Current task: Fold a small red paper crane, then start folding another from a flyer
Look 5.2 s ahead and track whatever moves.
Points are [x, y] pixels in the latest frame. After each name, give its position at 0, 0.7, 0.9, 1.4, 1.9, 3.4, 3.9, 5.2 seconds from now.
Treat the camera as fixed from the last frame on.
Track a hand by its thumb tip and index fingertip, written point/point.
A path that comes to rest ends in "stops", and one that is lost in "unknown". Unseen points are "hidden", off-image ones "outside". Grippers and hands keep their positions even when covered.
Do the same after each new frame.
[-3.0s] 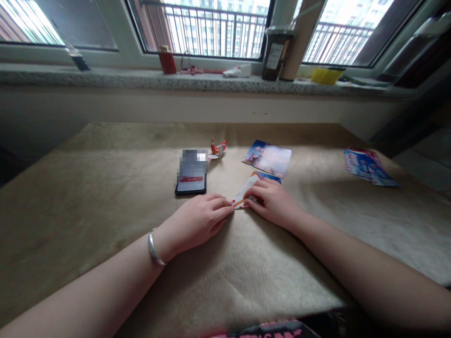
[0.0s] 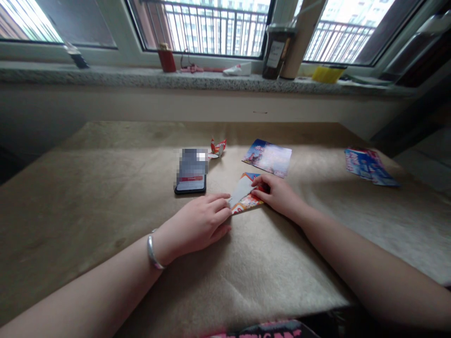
left hand: [229, 226]/[234, 218] [233, 231]/[245, 209] [234, 230]/[247, 209] [235, 228]/[248, 208] [235, 230]/[247, 209] [235, 230]/[247, 211] stops
right hand: [254, 192]/[253, 188] [257, 189]/[257, 186] [257, 189]/[258, 186] [256, 197]/[255, 195] [253, 207]/[247, 208] [257, 207]/[255, 211] [267, 203]/[263, 208] [282, 200]/[279, 206]

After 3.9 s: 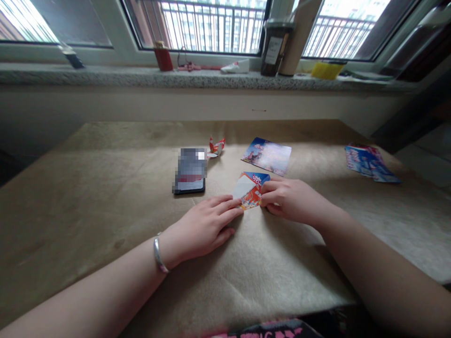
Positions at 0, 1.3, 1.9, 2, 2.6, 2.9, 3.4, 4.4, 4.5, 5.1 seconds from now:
left hand: [234, 230]/[246, 211] [233, 230]/[245, 212] [234, 230]/[246, 211] [235, 230]/[247, 211] [238, 225]/[246, 212] [235, 221]/[242, 215] [227, 218]/[234, 219] [221, 223]/[225, 227] stops
right hand: [267, 202]/[262, 207] [282, 198]/[279, 205] [259, 207]/[253, 210] [256, 207]/[249, 211] [251, 209]/[247, 214] stops

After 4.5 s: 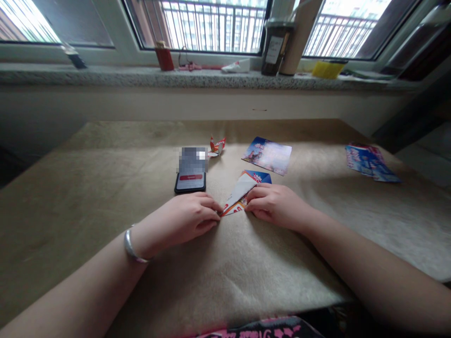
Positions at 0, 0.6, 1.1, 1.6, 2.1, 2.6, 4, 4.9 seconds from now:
creased blue and orange flyer square: [245, 190] [245, 190] [244, 190] [241, 190] [240, 191] [238, 192] [237, 196] [237, 199]
left hand: [217, 222]/[223, 225] [218, 219]/[223, 223] [216, 218]/[217, 224] [222, 220]/[228, 219] [221, 215]/[227, 214] [222, 221]/[231, 209] [222, 221]/[237, 214] [225, 221]/[239, 212]
right hand: [252, 209]/[246, 213] [251, 209]/[246, 213] [251, 208]/[246, 214] [247, 208]/[238, 211] [254, 202]/[250, 206] [255, 196]/[253, 196] [258, 187]/[250, 182] [250, 208]/[239, 198]

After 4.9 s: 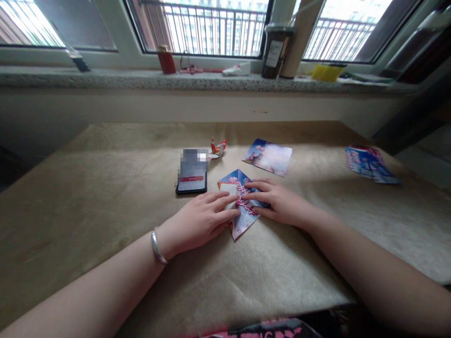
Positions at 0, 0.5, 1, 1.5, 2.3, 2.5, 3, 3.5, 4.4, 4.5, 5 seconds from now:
creased blue and orange flyer square: [240, 200] [240, 199] [238, 199] [238, 199] [239, 198] [240, 197] [241, 192] [242, 187] [237, 189] stops
left hand: [229, 221]/[242, 213] [227, 218]/[234, 210] [226, 214]/[235, 207] [227, 218]/[237, 207] [230, 219]/[235, 201] [229, 216]/[234, 201] [221, 214]/[229, 195] [223, 217]/[236, 192] [229, 229]/[236, 201] [229, 229]/[235, 201] [230, 232]/[235, 202]
right hand: [253, 209]/[241, 199] [255, 208]/[245, 197] [256, 208]/[245, 196] [256, 208]/[245, 198] [260, 206]/[254, 209] [262, 205]/[259, 208] [266, 199]/[264, 203] [265, 191]/[264, 192] [255, 201]/[244, 202] [258, 200]/[249, 202] [260, 197]/[256, 195]

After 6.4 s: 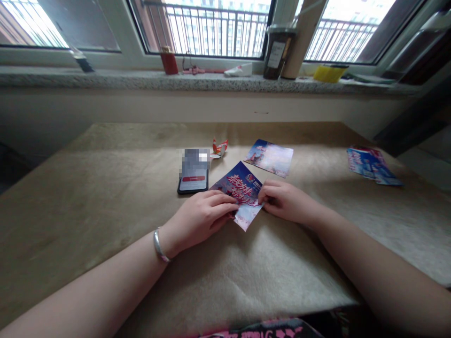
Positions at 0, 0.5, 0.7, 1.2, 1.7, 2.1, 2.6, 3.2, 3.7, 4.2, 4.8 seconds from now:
creased blue and orange flyer square: [240, 193] [240, 194] [240, 194] [237, 195] [236, 193] [235, 193] stops
left hand: [232, 215]/[242, 210] [233, 225]/[243, 208] [232, 225]/[240, 212] [229, 222]/[230, 217] [230, 220]/[226, 219] [237, 230]/[229, 222] [234, 218]/[229, 221] [227, 204]/[222, 209] [223, 204]/[219, 206] [220, 201]/[217, 203] [225, 205]/[228, 205]
right hand: [267, 204]/[261, 206] [261, 211]/[256, 210] [261, 212]/[257, 211] [258, 211]/[256, 214] [259, 211]/[256, 214] [257, 209]/[256, 211] [252, 210]/[251, 213] [252, 207]/[248, 207] [251, 208]/[245, 209] [251, 207]/[244, 207] [258, 203]/[251, 205]

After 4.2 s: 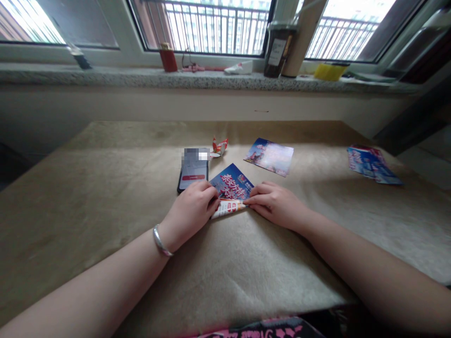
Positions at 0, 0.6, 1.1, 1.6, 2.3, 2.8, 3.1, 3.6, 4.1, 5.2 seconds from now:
left hand: [220, 200]/[217, 201] [224, 204]/[228, 204] [227, 218]/[232, 205] [226, 217]/[230, 203] [226, 215]/[228, 204] [227, 214]/[228, 204] [233, 221]/[235, 202] [233, 222]/[237, 201] [241, 232]/[240, 203] [239, 233]/[244, 206]
right hand: [251, 206]/[244, 206] [258, 202]/[251, 204] [260, 200]/[253, 201] [252, 204]/[245, 204] [252, 203]/[242, 202] [254, 202]/[249, 203] [256, 201]/[252, 203] [262, 198]/[257, 203] [264, 198]/[259, 202] [254, 205]/[245, 208]

